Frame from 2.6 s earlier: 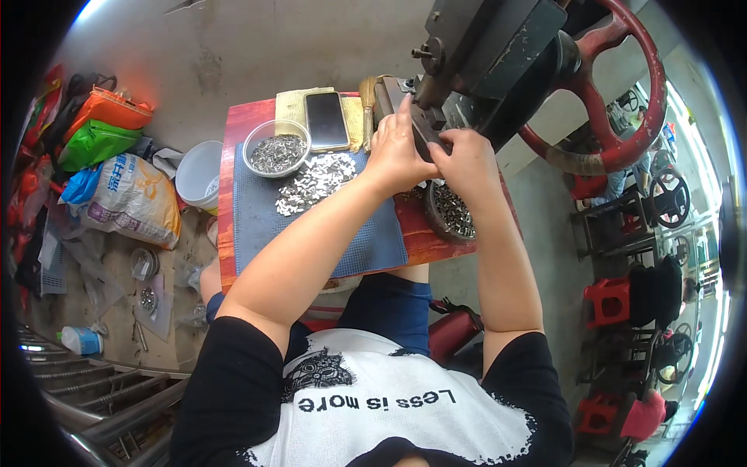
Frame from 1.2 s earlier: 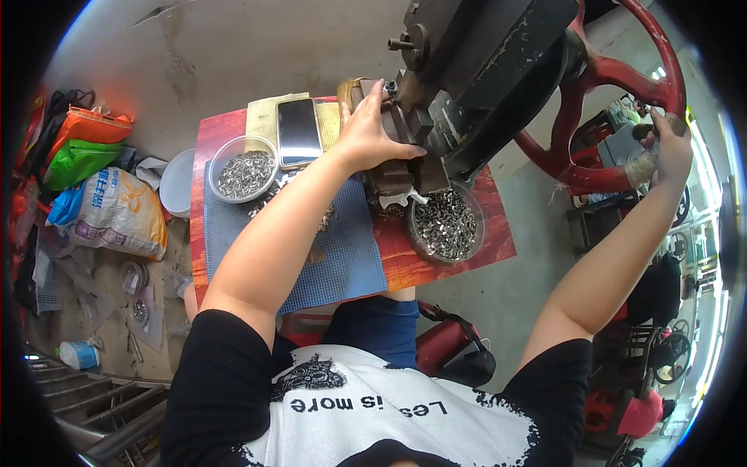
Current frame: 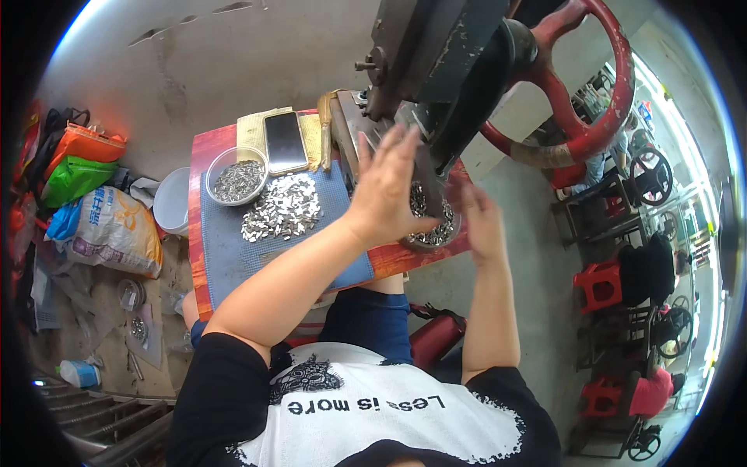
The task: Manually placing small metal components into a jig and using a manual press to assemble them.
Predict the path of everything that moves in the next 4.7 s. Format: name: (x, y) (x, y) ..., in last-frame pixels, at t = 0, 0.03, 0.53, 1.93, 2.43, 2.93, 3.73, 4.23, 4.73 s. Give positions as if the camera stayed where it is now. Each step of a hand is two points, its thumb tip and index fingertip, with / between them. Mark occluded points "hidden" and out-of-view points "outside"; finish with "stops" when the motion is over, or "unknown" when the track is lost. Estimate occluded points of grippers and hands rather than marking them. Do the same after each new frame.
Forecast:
slotted metal jig bar: (427, 184) (434, 192) (435, 190) (275, 263) stops
flat gray metal cover plate: hidden hidden (345, 199) hidden hidden hidden hidden (328, 210) (328, 210)
left hand: (428, 216)/(406, 126) (435, 228)/(425, 138) (355, 239)/(330, 170) (273, 235)/(272, 227) (274, 236)/(272, 230) (274, 241)/(275, 236) (252, 253)/(251, 247) (254, 258)/(254, 250) (260, 264)/(258, 256)
right hand: (470, 185)/(471, 183) (450, 194)/(442, 193) (429, 192)/(437, 189) (295, 237)/(296, 229) (306, 236)/(307, 229) (312, 235)/(310, 227) (312, 234)/(309, 227) (315, 254)/(313, 247) (304, 231)/(306, 224)

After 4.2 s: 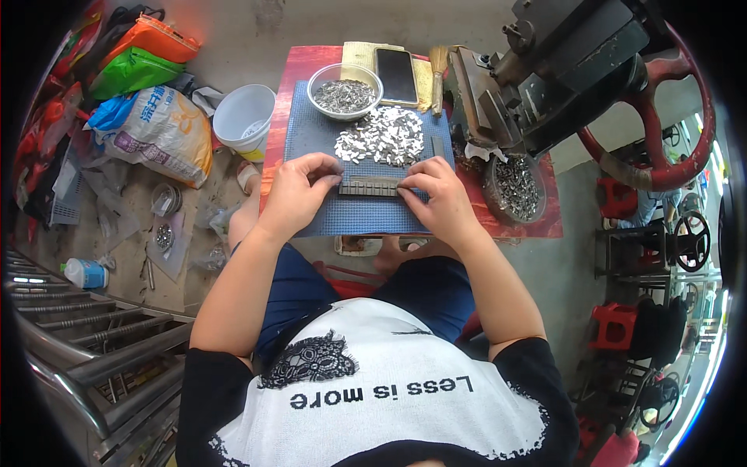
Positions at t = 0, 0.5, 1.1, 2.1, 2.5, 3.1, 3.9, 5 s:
left hand: (338, 179)/(340, 171) (343, 187)/(342, 179) (349, 169)/(352, 161) (349, 186)/(347, 179) (353, 182)/(355, 175) (359, 156)/(364, 146) (346, 154)/(341, 150) (366, 161)/(367, 153)
right hand: (405, 193)/(406, 184) (397, 167)/(401, 161) (400, 166)/(405, 159) (392, 178)/(393, 169) (390, 163)/(394, 154) (392, 192)/(393, 183) (387, 165)/(390, 157) (384, 191)/(383, 182)

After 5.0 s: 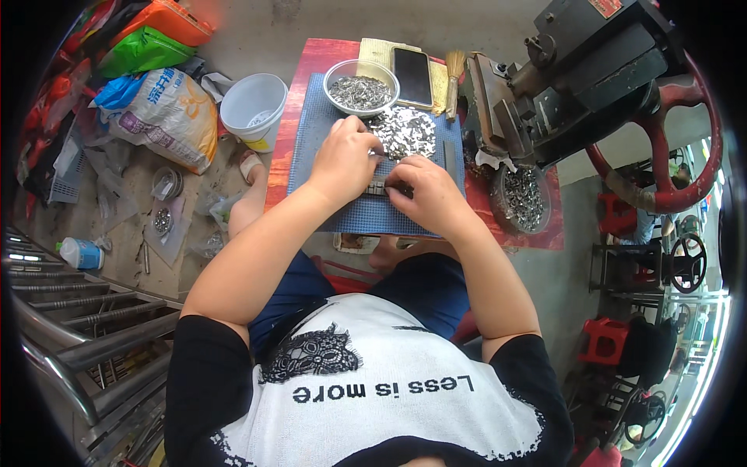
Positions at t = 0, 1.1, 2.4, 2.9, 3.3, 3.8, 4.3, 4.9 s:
thin metal pickup strip: (414, 106) (414, 106) (411, 53) (391, 79) (371, 83) (368, 81) (365, 81) (360, 83)
left hand: (376, 159)/(377, 151) (368, 164)/(367, 156) (340, 103)/(337, 86) (367, 104)/(368, 92) (366, 101)/(367, 94) (365, 96)/(367, 89) (367, 93)/(369, 84) (363, 95)/(351, 86)
right hand: (392, 191)/(392, 182) (386, 183)/(388, 176) (410, 58)/(412, 55) (399, 76)/(401, 72) (371, 88)/(378, 87) (369, 87)/(374, 88) (366, 84)/(372, 87) (366, 83)/(368, 87)

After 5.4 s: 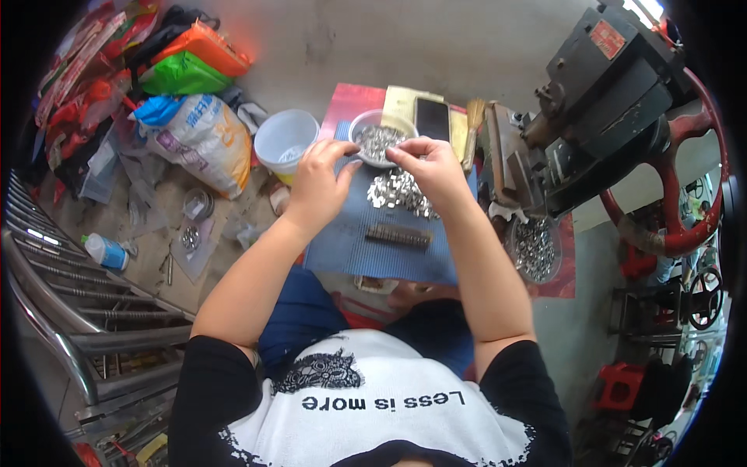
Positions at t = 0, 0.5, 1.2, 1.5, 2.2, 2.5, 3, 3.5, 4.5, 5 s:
slotted metal jig bar: (398, 237) (378, 228) (382, 230) (383, 230) (385, 230) (384, 230) (390, 231) (396, 234) stops
thin metal pickup strip: (383, 154) (377, 220) (380, 222) (385, 223) (389, 223) (386, 222) (397, 225) (408, 228) (411, 229) (393, 219)
left hand: (357, 167)/(353, 155) (376, 236)/(367, 222) (379, 235)/(369, 221) unknown
right hand: (387, 152)/(388, 155) (380, 221)/(386, 216) (385, 224)/(390, 216) (389, 225)/(395, 218) (392, 227)/(398, 219) (391, 224)/(400, 217) (405, 230)/(411, 222) (422, 231)/(426, 224) (426, 235)/(428, 230) (402, 223)/(405, 216)

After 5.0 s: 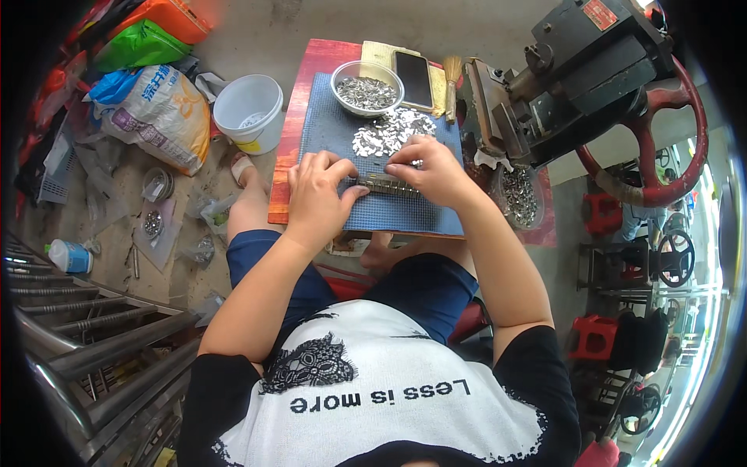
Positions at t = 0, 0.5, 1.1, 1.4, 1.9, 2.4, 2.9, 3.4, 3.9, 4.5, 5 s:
slotted metal jig bar: (388, 184) (386, 185) (384, 186) (380, 186) (376, 185) (390, 186) (390, 184) (380, 186) (380, 190) (504, 131) (506, 131)
flat gray metal cover plate: (448, 157) (448, 157) (448, 157) (448, 157) (448, 157) (454, 156) (459, 154) (381, 182) (384, 182) (518, 126) (524, 128)
thin metal pickup strip: (382, 170) (371, 175) (376, 174) (369, 182) (367, 182) (415, 108) (419, 107) (419, 107) (419, 107) hidden hidden
right hand: (391, 174)/(392, 167) (377, 176)/(379, 170) (384, 179)/(386, 172) (379, 185)/(382, 176) (375, 186)/(377, 178) (421, 120)/(427, 113) (452, 164)/(462, 166) (395, 195)/(394, 181) (398, 198)/(397, 181) (519, 133)/(526, 132) (530, 125)/(527, 127)

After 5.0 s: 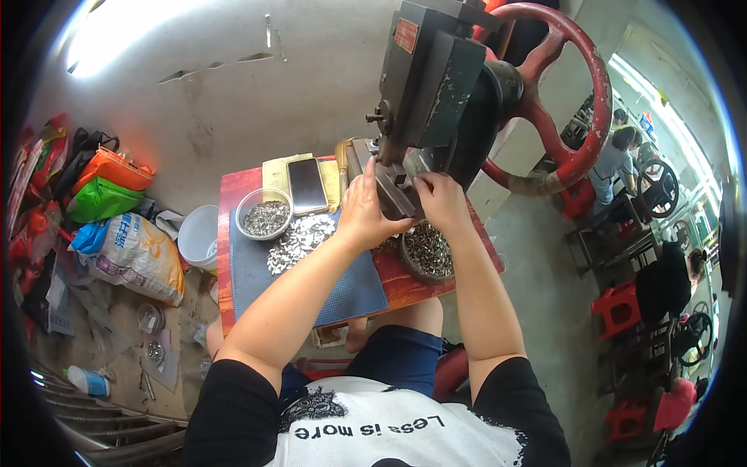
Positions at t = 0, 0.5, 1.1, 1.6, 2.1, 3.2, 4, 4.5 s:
slotted metal jig bar: (396, 195) (392, 197) (396, 197) (386, 178) (390, 186) (439, 235) (374, 258) (325, 281)
flat gray metal cover plate: (393, 191) (391, 193) (392, 193) (384, 174) (388, 183) hidden (351, 234) (351, 234)
left hand: (409, 222)/(367, 156) (407, 224)/(364, 161) (413, 224)/(360, 158) (400, 197)/(363, 135) (403, 212)/(362, 152) (440, 266)/(429, 187) (294, 271)/(291, 263) (293, 289)/(288, 281)
right hand: (415, 178)/(417, 178) (409, 188)/(409, 189) (544, 164)/(580, 171) (587, 100)/(600, 95) (568, 151)/(584, 149) (449, 229)/(445, 229) (371, 269)/(370, 252) (328, 288)/(325, 272)

